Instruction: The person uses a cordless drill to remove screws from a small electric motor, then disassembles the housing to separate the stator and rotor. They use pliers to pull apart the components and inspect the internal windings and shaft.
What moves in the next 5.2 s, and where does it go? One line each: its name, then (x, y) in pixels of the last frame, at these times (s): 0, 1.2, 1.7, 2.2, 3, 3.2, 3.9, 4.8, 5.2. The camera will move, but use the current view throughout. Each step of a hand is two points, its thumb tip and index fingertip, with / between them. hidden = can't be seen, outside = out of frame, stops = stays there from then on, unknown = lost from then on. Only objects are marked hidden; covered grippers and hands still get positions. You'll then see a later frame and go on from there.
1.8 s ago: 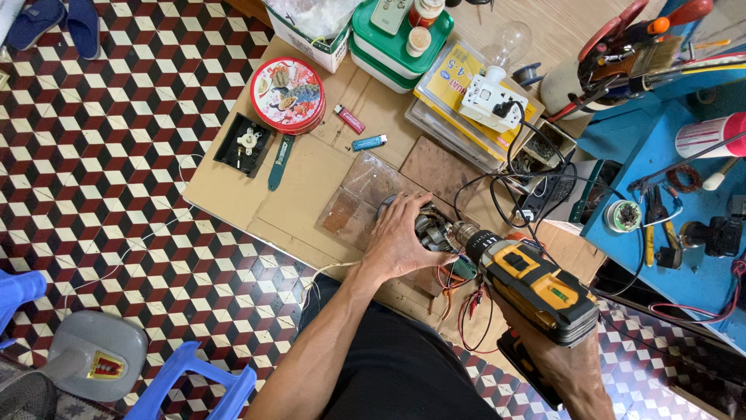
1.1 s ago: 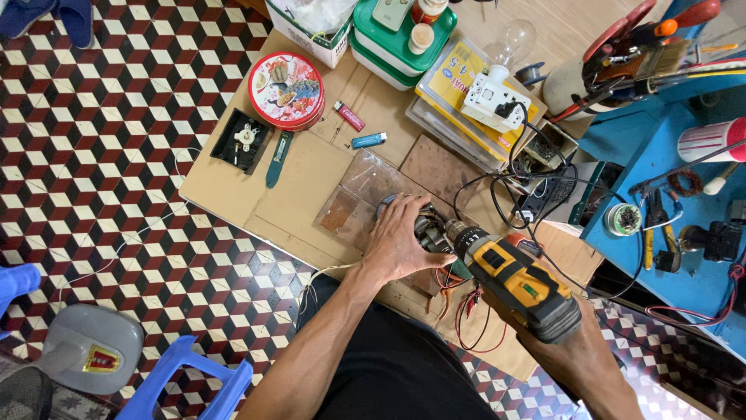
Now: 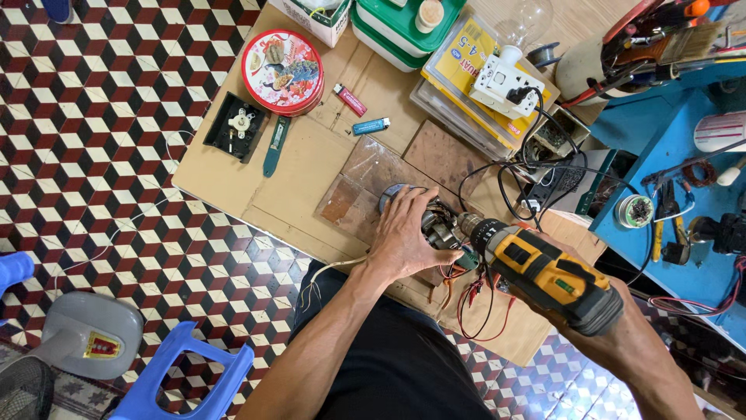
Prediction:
yellow and black cordless drill: (545, 276) (538, 267) (521, 235) (518, 242) (530, 229) (530, 228) (537, 228) (544, 226) (545, 228)
small electric motor: (436, 224) (431, 222) (436, 210) (436, 205) (440, 209) stops
left hand: (460, 262)/(432, 189) (460, 262)/(431, 188) (458, 247)/(430, 177) (455, 245)/(430, 174) (461, 246)/(433, 174) stops
right hand: (529, 302)/(537, 271) (531, 308)/(534, 276) (502, 268)/(513, 241) (494, 273)/(498, 242) (497, 264)/(505, 231) (499, 264)/(509, 238) (501, 262)/(508, 237) (508, 262)/(513, 233) (508, 262)/(514, 227)

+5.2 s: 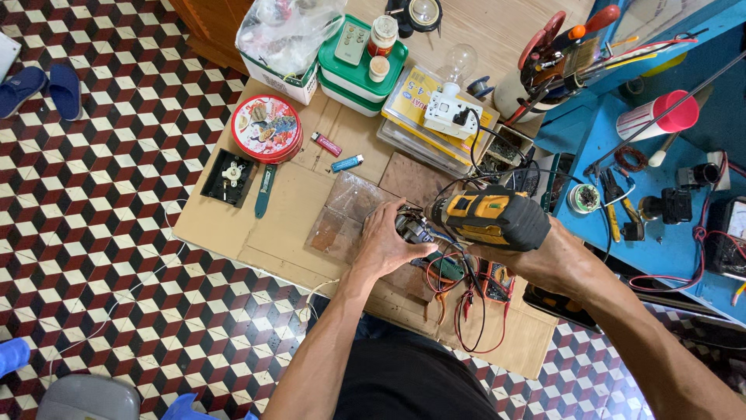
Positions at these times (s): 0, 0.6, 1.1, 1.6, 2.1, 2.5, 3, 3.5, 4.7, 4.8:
yellow and black cordless drill: (492, 218) (526, 230) (508, 311) (488, 299) (470, 293) (476, 293) (475, 285) (450, 288) (456, 265) (456, 265)
small electric motor: (414, 226) (411, 224) (402, 225) (403, 226) (401, 228) (403, 230) (405, 231) (390, 227) (398, 212) (398, 214)
left hand: (438, 254)/(402, 201) (438, 246)/(413, 201) (424, 236)/(411, 202) (421, 232)/(409, 201) (421, 231)/(410, 198) (423, 231)/(413, 201) (424, 229)/(413, 197) (413, 231)/(404, 195) (421, 226)/(406, 180) (421, 228)/(406, 183)
right hand: (469, 252)/(470, 224) (497, 262)/(501, 235) (479, 335)/(485, 330) (462, 323)/(465, 301) (445, 322)/(453, 308) (453, 318)/(457, 302) (449, 315)/(455, 301) (423, 317)/(437, 299) (418, 294)/(427, 287) (419, 293)/(431, 288)

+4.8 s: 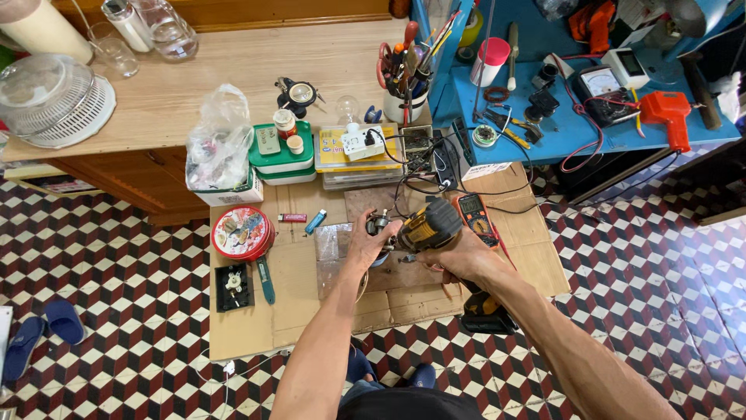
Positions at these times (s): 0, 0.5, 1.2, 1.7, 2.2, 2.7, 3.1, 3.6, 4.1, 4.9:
yellow and black cordless drill: (429, 225) (425, 231) (437, 226) (439, 222) (442, 220) (444, 220) (447, 222) (479, 210) (477, 189) (463, 188)
small electric motor: (379, 232) (377, 231) (377, 231) (377, 229) (377, 227) (378, 227) (377, 228) (374, 231) (397, 220) (390, 225)
left hand: (399, 228)/(371, 210) (399, 226)/(370, 208) (398, 225)/(373, 208) (397, 223)/(372, 206) (398, 222)/(370, 204) (398, 223)/(370, 204) (398, 223)/(371, 204) (392, 227)/(367, 211) (415, 234)/(373, 205) (404, 234)/(370, 213)
right hand: (419, 259)/(426, 252) (418, 262)/(426, 259) (426, 255)/(432, 246) (426, 254)/(431, 240) (426, 254)/(431, 243) (427, 255)/(434, 244) (429, 256)/(433, 245) (457, 239)/(456, 214) (470, 214)/(461, 198) (465, 214)/(453, 203)

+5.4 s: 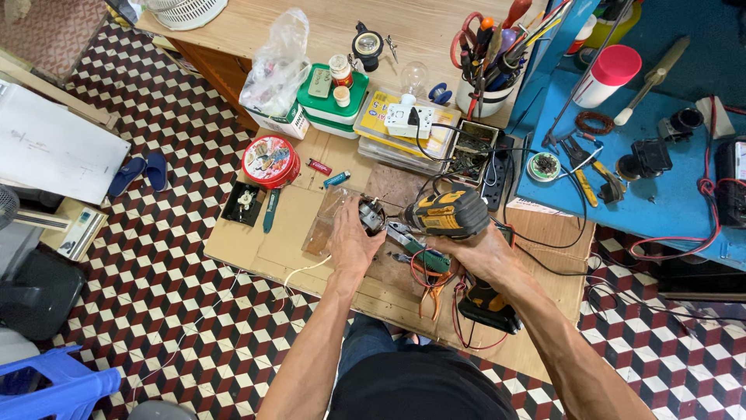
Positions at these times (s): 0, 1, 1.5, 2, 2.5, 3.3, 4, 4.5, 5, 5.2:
yellow and black cordless drill: (449, 215) (424, 207) (423, 206) (421, 207) (425, 206) (428, 206) (450, 221) (379, 217) stops
small electric motor: (372, 216) (374, 214) (374, 213) (373, 215) (374, 214) (374, 215) (369, 217) (352, 223) (356, 224) (359, 223)
left hand: (385, 233)/(356, 194) (389, 231)/(362, 197) (388, 230)/(362, 197) (388, 232)/(361, 196) (388, 232)/(362, 197) (389, 232)/(362, 197) (388, 240)/(351, 189) (356, 246)/(347, 214) (371, 247)/(348, 215) (371, 242)/(348, 217)
right hand: (429, 245)/(432, 232) (415, 237)/(421, 205) (416, 236)/(423, 208) (414, 239)/(423, 210) (418, 242)/(431, 222) (422, 240)/(429, 216) (422, 253)/(431, 226) (349, 252)/(365, 234) (344, 250)/(367, 235) (352, 249)/(371, 232)

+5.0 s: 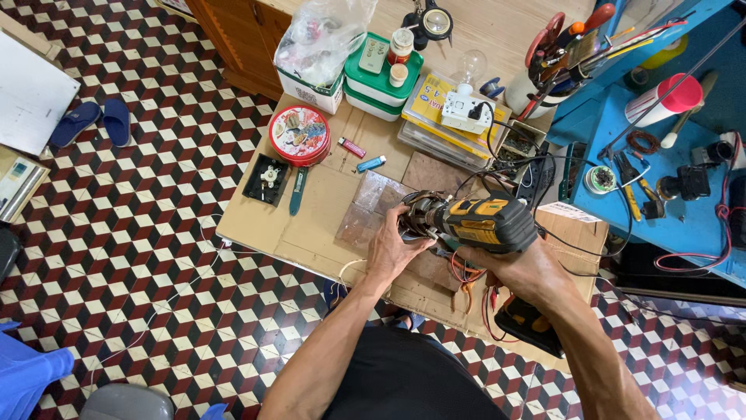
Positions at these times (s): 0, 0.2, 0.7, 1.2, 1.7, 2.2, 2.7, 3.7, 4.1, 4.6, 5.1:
yellow and black cordless drill: (487, 223) (491, 221) (495, 222) (496, 222) (502, 220) (505, 221) (505, 222) (503, 224) (493, 225) (484, 221) (482, 226)
left hand: (435, 243)/(406, 208) (430, 238)/(404, 209) (431, 239)/(406, 208) (431, 239)/(408, 209) (430, 236)/(406, 209) (430, 237)/(406, 209) (430, 236)/(407, 210) (430, 237)/(406, 210) (429, 238)/(407, 210) (442, 240)/(418, 192) (437, 242)/(425, 194)
right hand: (455, 253)/(466, 237) (463, 253)/(468, 234) (468, 252)/(475, 242) (467, 254)/(472, 239) (473, 249)/(483, 249) (475, 250)/(482, 246) (476, 252)/(481, 246) (473, 253)/(480, 250) (470, 258)/(474, 244) (464, 255)/(466, 240) (458, 255)/(466, 240)

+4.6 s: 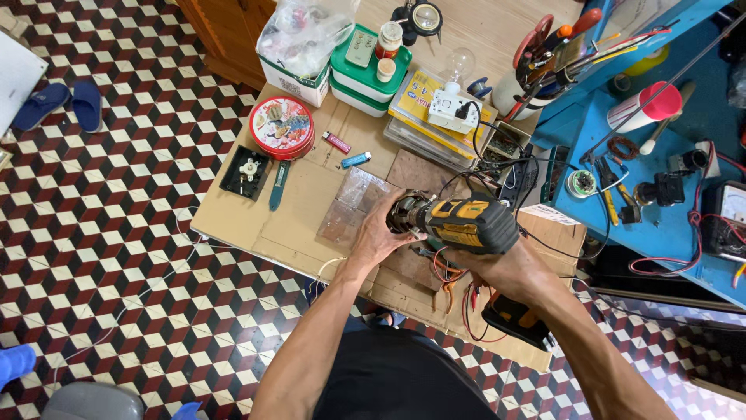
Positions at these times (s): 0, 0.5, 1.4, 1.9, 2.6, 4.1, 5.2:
yellow and black cordless drill: (469, 224) (467, 230) (468, 232) (474, 232) (472, 231) (578, 349) (580, 316)
small electric motor: (406, 215) (408, 215) (403, 219) (409, 221) (410, 219) (425, 223) (419, 222)
left hand: (425, 239)/(403, 189) (420, 241)/(410, 191) (412, 246)/(388, 211) (397, 232)/(394, 215) (398, 228)/(395, 214) stops
right hand: (448, 258)/(450, 241) (441, 258)/(450, 241) (448, 261)/(448, 233) (458, 266)/(461, 239) (455, 265)/(459, 238) (581, 338)/(568, 331) (510, 286)/(513, 278)

